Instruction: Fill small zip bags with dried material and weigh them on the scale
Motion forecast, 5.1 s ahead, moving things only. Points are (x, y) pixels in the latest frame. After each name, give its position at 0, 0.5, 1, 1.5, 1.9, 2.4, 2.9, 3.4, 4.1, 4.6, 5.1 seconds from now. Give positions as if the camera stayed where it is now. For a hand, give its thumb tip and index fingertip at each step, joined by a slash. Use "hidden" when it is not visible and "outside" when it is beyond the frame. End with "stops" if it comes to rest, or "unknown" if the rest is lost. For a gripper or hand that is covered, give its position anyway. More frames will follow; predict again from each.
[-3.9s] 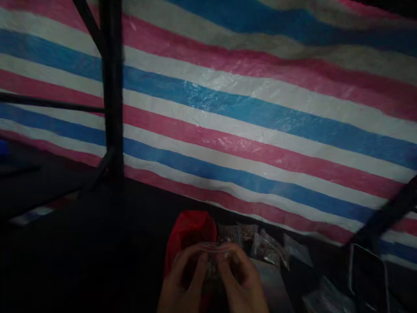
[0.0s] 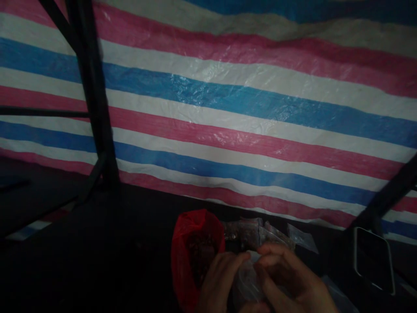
small clear zip bag: (248, 278) (173, 230) (174, 241) (175, 251) (180, 235) (180, 234) (184, 239) (185, 241) (185, 244) (184, 239) (195, 245)
red plastic bag: (197, 252) (197, 252) (201, 254) (200, 262) (205, 246) (203, 247) (204, 251) (202, 257) (202, 257) (203, 248) (203, 248)
small clear plastic scoop cup: hidden hidden hidden hidden hidden (222, 237) hidden hidden hidden (214, 246) (212, 238)
left hand: (253, 296)/(250, 255) (181, 224)/(182, 219) unknown
right hand: (252, 269)/(250, 257) (224, 246)/(207, 236) (223, 252)/(207, 247) (233, 255)/(218, 241) (237, 243)/(225, 224) (227, 245)/(212, 226) (230, 248)/(214, 236) (222, 251)/(206, 247) (214, 259)/(201, 243) (217, 251)/(205, 236) (212, 245)/(201, 230)

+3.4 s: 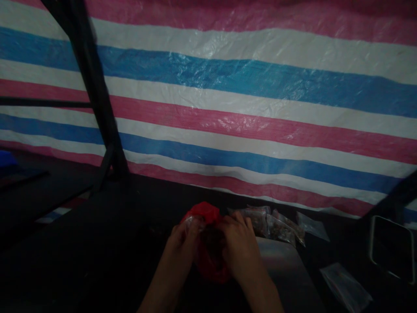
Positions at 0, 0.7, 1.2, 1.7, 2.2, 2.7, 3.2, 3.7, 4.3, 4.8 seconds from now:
small clear zip bag: (192, 227) (193, 229) (192, 225) (203, 231) (206, 236) (210, 237) (201, 234) (175, 234) (189, 229) (187, 225)
red plastic bag: (208, 242) (210, 242) (210, 233) (210, 233) (210, 233) (210, 233) (210, 233) (208, 234) (210, 237) (215, 239)
small clear plastic scoop cup: hidden hidden (221, 231) (219, 224) (216, 227) (216, 230) (229, 208) hidden hidden hidden
left hand: (202, 217)/(204, 228) (198, 214)/(204, 219) (200, 216)/(201, 213) (203, 232)/(210, 217) (199, 235)/(204, 220) (215, 240)/(213, 219) (212, 223)/(204, 220) (193, 222)/(182, 221) (203, 224)/(195, 224) (203, 220)/(195, 220)
right hand: (229, 237)/(213, 232) (221, 244)/(208, 229) (224, 236)/(212, 223) (219, 231)/(208, 217) (216, 236)/(207, 221) (227, 240)/(194, 225) (233, 216)/(217, 199) (233, 234)/(212, 216) (228, 234)/(207, 217) (226, 250)/(208, 234)

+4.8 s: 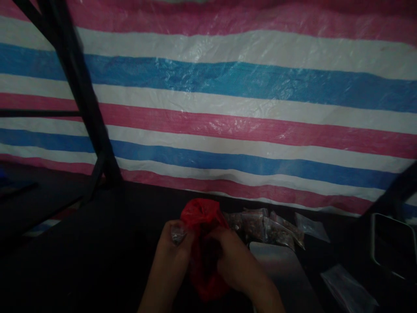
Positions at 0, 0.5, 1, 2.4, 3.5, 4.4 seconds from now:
small clear zip bag: (177, 234) (191, 239) (196, 243) (163, 238) (183, 244) (190, 244)
small clear plastic scoop cup: hidden (210, 227) (203, 235) (220, 248) hidden (200, 236)
left hand: (194, 228)/(187, 228) (191, 235)/(194, 216) (204, 238)/(202, 223) (179, 232)/(167, 222) (193, 260)/(195, 221) (189, 241)/(193, 222)
right hand: (220, 259)/(201, 242) (216, 237)/(200, 221) (216, 245)/(189, 234) (231, 259)/(216, 246) (219, 256)/(197, 240) (207, 251)/(185, 235)

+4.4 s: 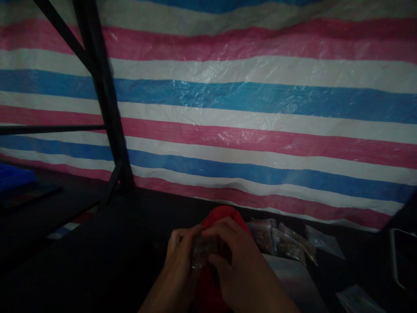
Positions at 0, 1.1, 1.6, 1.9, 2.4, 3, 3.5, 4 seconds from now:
small clear zip bag: (201, 252) (185, 245) (192, 241) (191, 240) (201, 245) (199, 249) (191, 244) (193, 235)
small clear plastic scoop cup: (211, 243) (224, 250) (223, 246) (222, 243) (221, 239) (204, 244) (210, 228) hidden
left hand: (199, 249)/(203, 230) (203, 238)/(187, 225) (211, 243)/(202, 227) (213, 240)/(200, 223) (213, 243)/(210, 235) (208, 250)/(208, 230) (200, 243)/(202, 223) (198, 237)/(183, 202)
right hand: (218, 259)/(198, 242) (240, 261)/(220, 248) (235, 265)/(217, 247) (229, 261)/(214, 243) (222, 251)/(209, 229) (218, 256)/(189, 237) (220, 234)/(205, 220) (211, 250)/(206, 238)

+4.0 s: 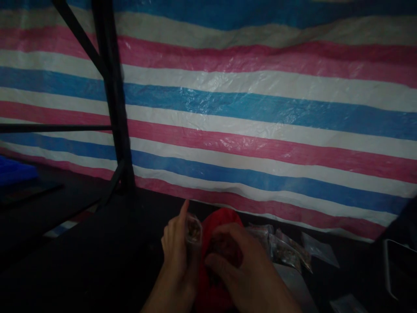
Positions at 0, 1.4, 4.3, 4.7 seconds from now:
small clear zip bag: (193, 237) (290, 298) (236, 260) (225, 271)
left hand: (197, 239)/(185, 204) (243, 263)/(248, 259) unknown
right hand: (210, 252)/(206, 240) (308, 261)/(301, 269) (243, 245)/(237, 249) (227, 248)/(219, 249)

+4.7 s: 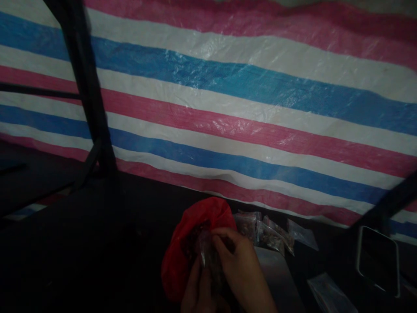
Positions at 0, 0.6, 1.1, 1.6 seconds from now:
small clear zip bag: (210, 257) (241, 254) (270, 284) (270, 284)
right hand: (213, 235)/(204, 236) (251, 234)/(244, 241) (293, 246)/(285, 247) (286, 245)/(283, 261)

